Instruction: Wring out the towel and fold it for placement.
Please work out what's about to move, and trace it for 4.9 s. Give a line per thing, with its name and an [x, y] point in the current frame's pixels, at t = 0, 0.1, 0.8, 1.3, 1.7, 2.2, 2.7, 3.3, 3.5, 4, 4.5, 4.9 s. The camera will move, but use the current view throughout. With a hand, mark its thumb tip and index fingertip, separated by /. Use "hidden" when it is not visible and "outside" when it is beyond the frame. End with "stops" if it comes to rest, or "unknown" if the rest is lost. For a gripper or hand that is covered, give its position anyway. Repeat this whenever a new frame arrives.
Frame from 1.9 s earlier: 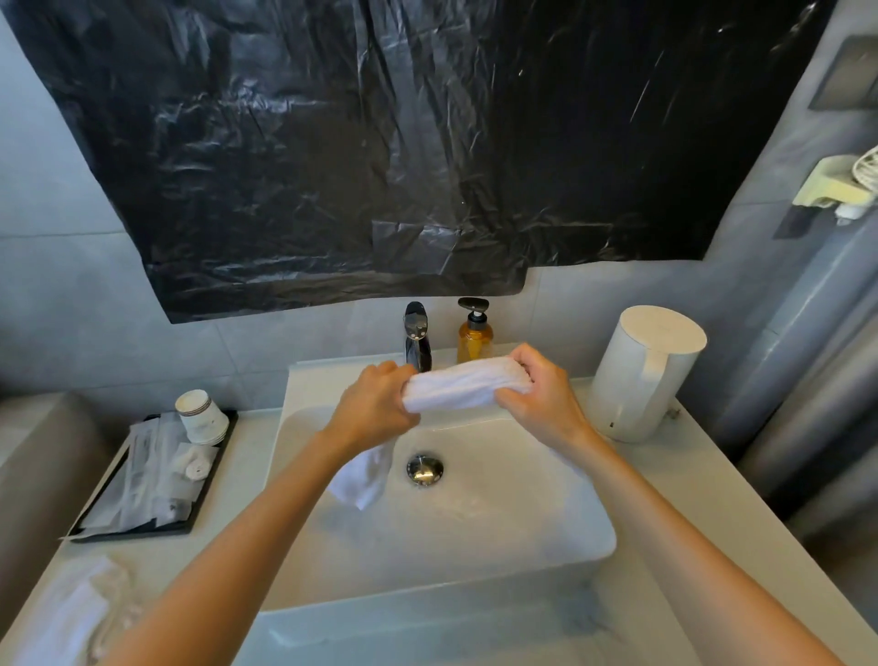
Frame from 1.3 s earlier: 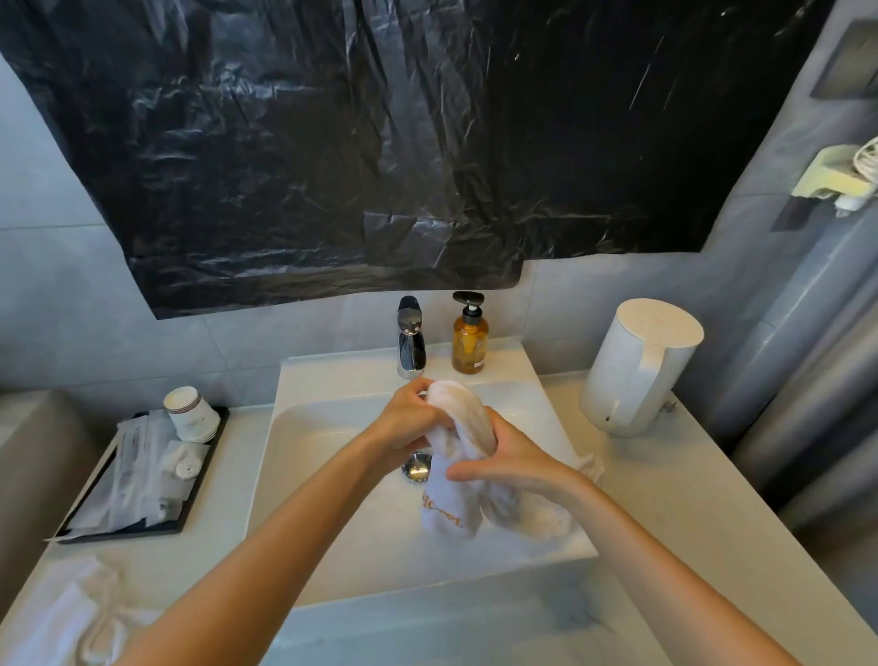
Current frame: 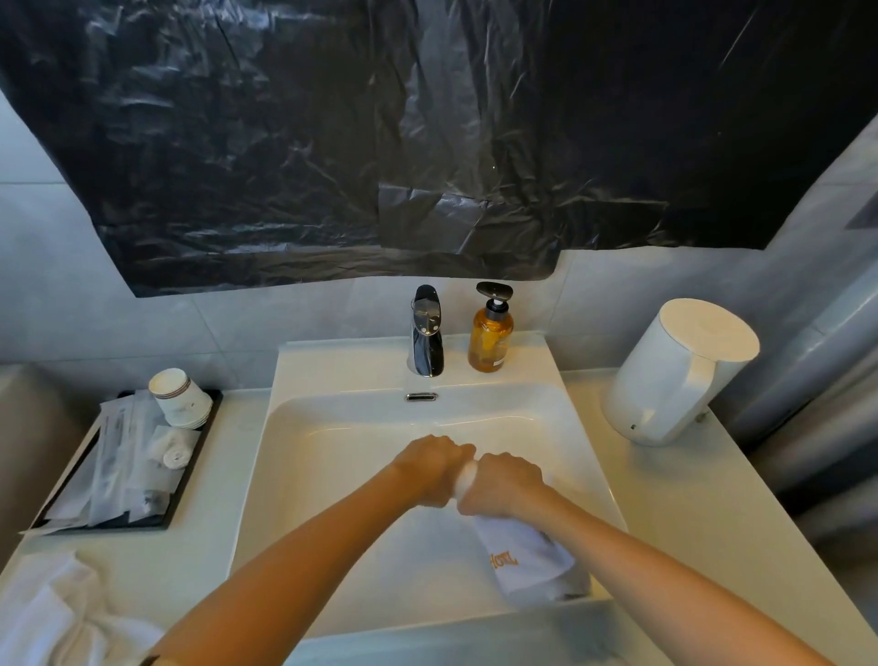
white hotel towel with orange lettering: [519, 547] [517, 548] [525, 547] [523, 562] [515, 559] [489, 497] [529, 509] [558, 478] [520, 428] [538, 454] [588, 520] [557, 541]
left hand: [449, 483]/[466, 453] [448, 489]/[462, 462] [429, 496]/[481, 459] [449, 494]/[462, 469] [446, 495]/[452, 480] [416, 462]/[444, 432] [485, 477]/[516, 413] [541, 437]/[531, 370] [526, 364]/[532, 341] [529, 324]/[543, 324] [502, 398]/[530, 366] [490, 418]/[513, 384]
right hand: [475, 499]/[481, 486] [473, 490]/[479, 481] [466, 521]/[473, 502] [467, 526]/[479, 502] [466, 513]/[481, 500] [514, 523]/[506, 505] [504, 492]/[500, 470] [521, 395]/[521, 381] [520, 373]/[524, 348] [496, 400]/[513, 354] [535, 459]/[532, 446] [485, 475]/[498, 468]

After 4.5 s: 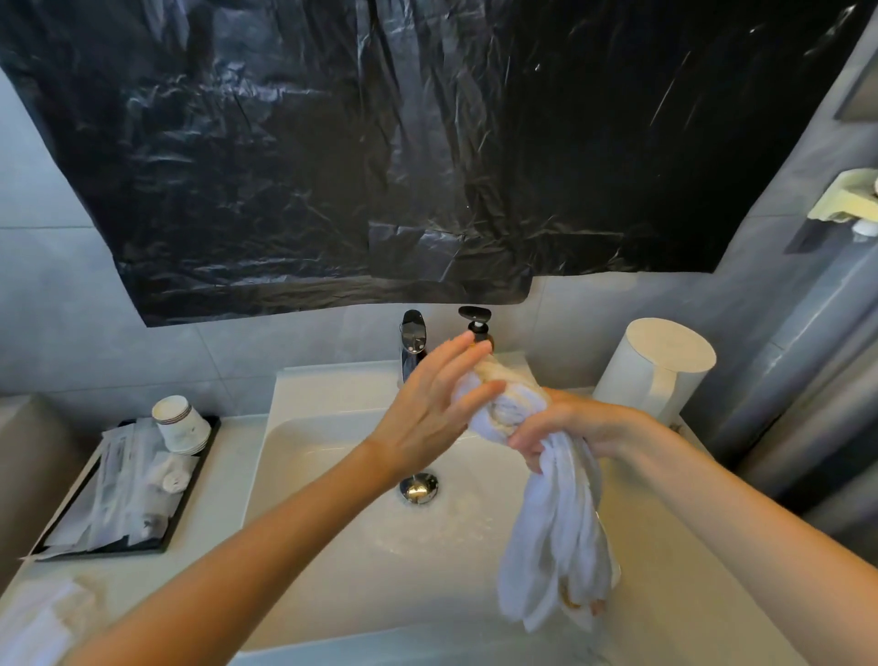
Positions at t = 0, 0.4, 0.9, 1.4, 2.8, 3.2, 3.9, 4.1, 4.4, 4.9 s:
white hotel towel with orange lettering: [553, 501] [530, 527] [526, 592] [525, 593] [490, 483] [530, 443] [472, 459] [473, 459] [511, 444] [495, 432]
left hand: [480, 404]/[499, 370] [471, 424]/[488, 390] [463, 505]/[466, 490] [461, 519]/[456, 514] [428, 437]/[437, 425] [392, 381]/[413, 371] [436, 400]/[461, 387] [443, 392]/[467, 378] [408, 466]/[421, 440] [461, 443]/[455, 420]
right hand: [505, 449]/[502, 437] [464, 469]/[476, 463] [487, 500]/[483, 485] [483, 497]/[478, 481] [538, 456]/[559, 502] [605, 430]/[597, 424] [494, 531]/[494, 439] [456, 477]/[458, 448] [504, 437]/[498, 406] [488, 445]/[508, 403]

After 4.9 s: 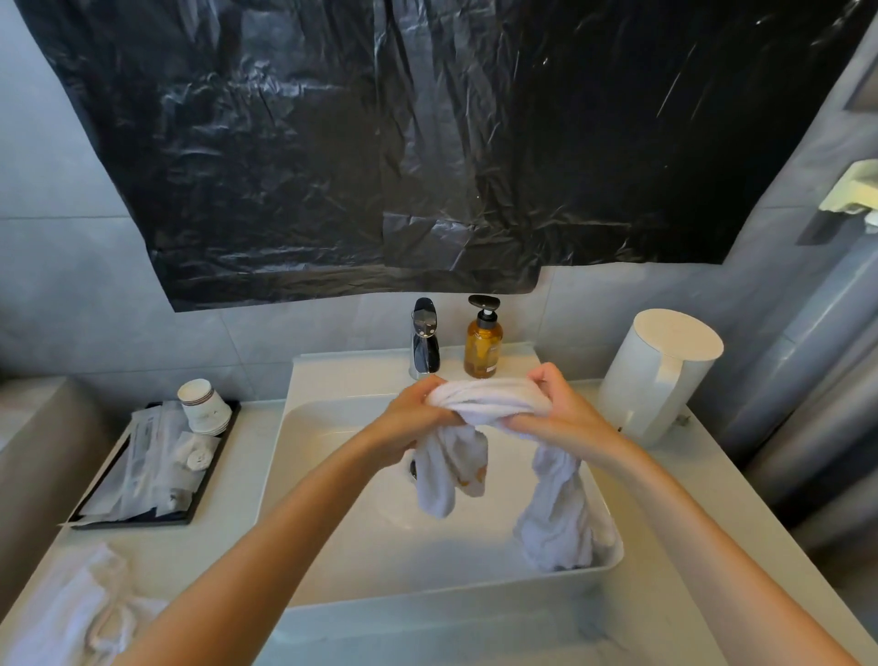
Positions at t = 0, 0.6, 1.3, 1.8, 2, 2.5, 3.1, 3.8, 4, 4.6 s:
white hotel towel with orange lettering: [501, 409] [488, 430] [504, 467] [512, 508] [508, 529] [453, 495] [498, 514] [442, 500] [456, 474] [493, 406]
left hand: [468, 419]/[463, 399] [457, 396]/[468, 388] [465, 411]/[479, 397] [436, 468]/[453, 438] [431, 481]/[447, 456] [428, 500]/[448, 466] [431, 486]/[452, 449] [414, 498]/[423, 477] [426, 464]/[439, 437] [406, 357]/[391, 341]
right hand: [493, 420]/[513, 382] [456, 451]/[466, 439] [464, 462]/[451, 470] [460, 478]/[466, 468] [445, 502]/[456, 493] [440, 511]/[456, 474] [442, 519]/[444, 501] [444, 507]/[455, 466] [429, 506]/[458, 463] [460, 374]/[470, 346]

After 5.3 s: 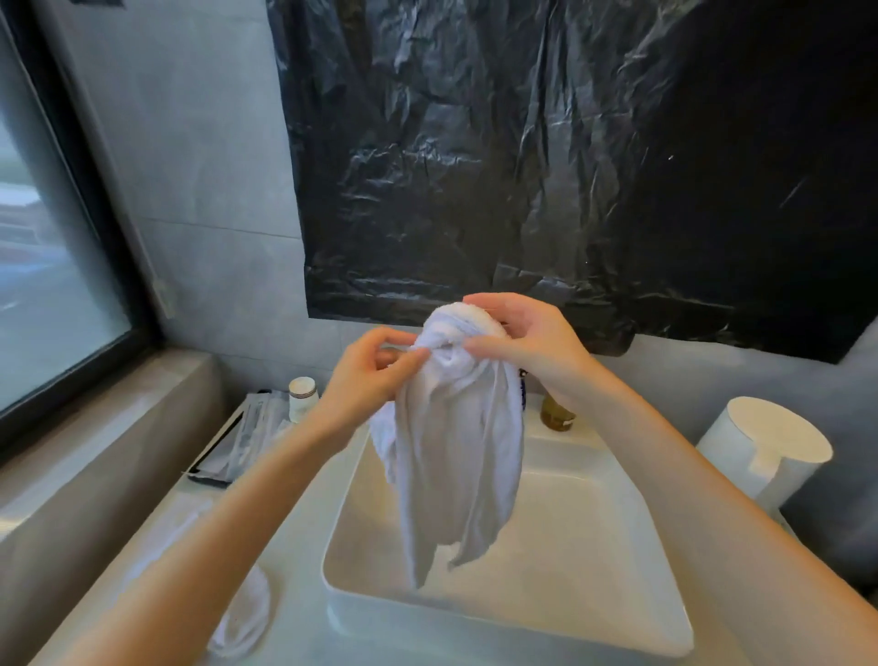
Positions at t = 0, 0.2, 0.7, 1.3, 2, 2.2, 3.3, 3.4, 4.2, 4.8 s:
white hotel towel with orange lettering: [453, 426] [413, 400] [320, 403] [268, 445] [142, 396] [143, 402] [80, 493] [78, 493] [16, 546] [7, 574]
left hand: [427, 350]/[423, 344] [379, 305]/[381, 292] [275, 320]/[291, 349] [172, 371]/[218, 372] [29, 312]/[30, 327] [30, 320]/[19, 327] outside outside outside outside
right hand: [459, 341]/[462, 298] [436, 280]/[441, 243] [355, 283]/[353, 262] [269, 290]/[259, 275] [285, 312]/[288, 338] [308, 306]/[299, 317] [230, 464]/[212, 446] [262, 415]/[248, 396] [169, 396]/[162, 347] [200, 423]/[197, 414]

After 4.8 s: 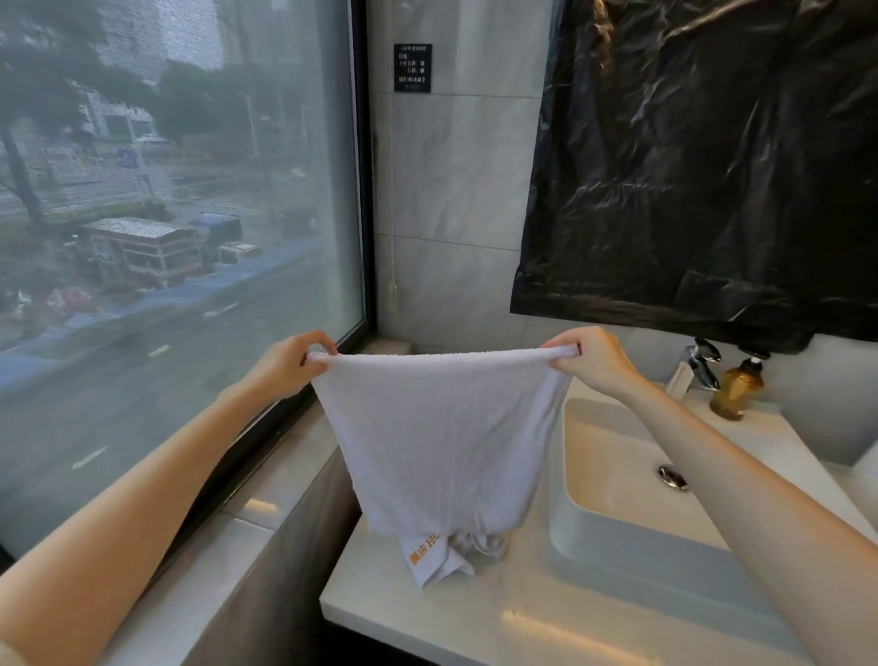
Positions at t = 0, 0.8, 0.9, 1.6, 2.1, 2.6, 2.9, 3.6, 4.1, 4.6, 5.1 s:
white hotel towel with orange lettering: [442, 437] [429, 394] [434, 402] [431, 433] [456, 428] [455, 436] [471, 384] [503, 385] [488, 493] [488, 475] [486, 499]
left hand: [322, 359]/[330, 356] [299, 285]/[303, 306] [306, 291]/[310, 311] [448, 340]/[457, 338] [431, 387]/[420, 331] [417, 354]/[413, 367] [442, 325]/[443, 322] [470, 360]/[472, 355] [446, 514]/[448, 512] [459, 429]/[459, 434] [463, 440]/[465, 441]
right hand: [550, 354]/[541, 350] [563, 307]/[560, 322] [561, 310]/[567, 329] [443, 343]/[433, 338] [479, 321]/[465, 318] [526, 344]/[521, 344] [538, 321]/[536, 320] [565, 362]/[556, 357] [554, 534]/[545, 533] [538, 453]/[532, 446] [528, 484]/[522, 462]

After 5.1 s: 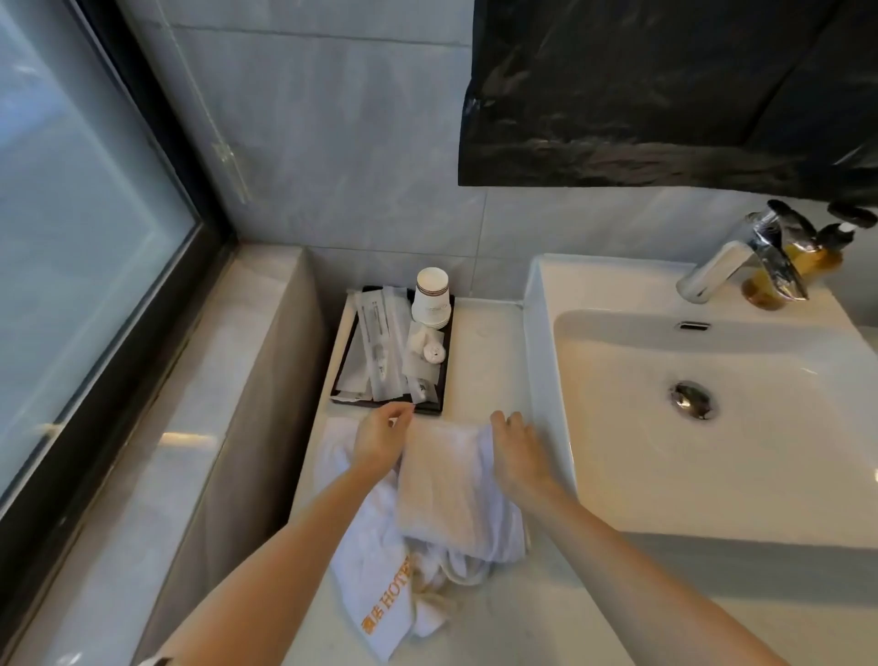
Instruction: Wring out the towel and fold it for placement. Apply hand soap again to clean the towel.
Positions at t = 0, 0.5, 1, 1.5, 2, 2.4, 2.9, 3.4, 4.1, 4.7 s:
white hotel towel with orange lettering: [456, 488] [450, 469] [454, 467] [438, 478] [382, 462] stops
white hotel towel with orange lettering: [384, 570] [381, 565] [363, 593] outside outside outside hidden hidden outside [820, 449]
left hand: [410, 411]/[414, 408] [404, 508]/[361, 461] [317, 548]/[322, 512] [182, 605]/[207, 564] [166, 626]/[176, 607] outside/[158, 654] unknown
right hand: [511, 458]/[498, 423] [453, 491]/[448, 453] [458, 480]/[465, 448] [451, 499]/[454, 456] [398, 478]/[390, 435] [323, 575]/[291, 523] outside/[460, 570] outside outside outside

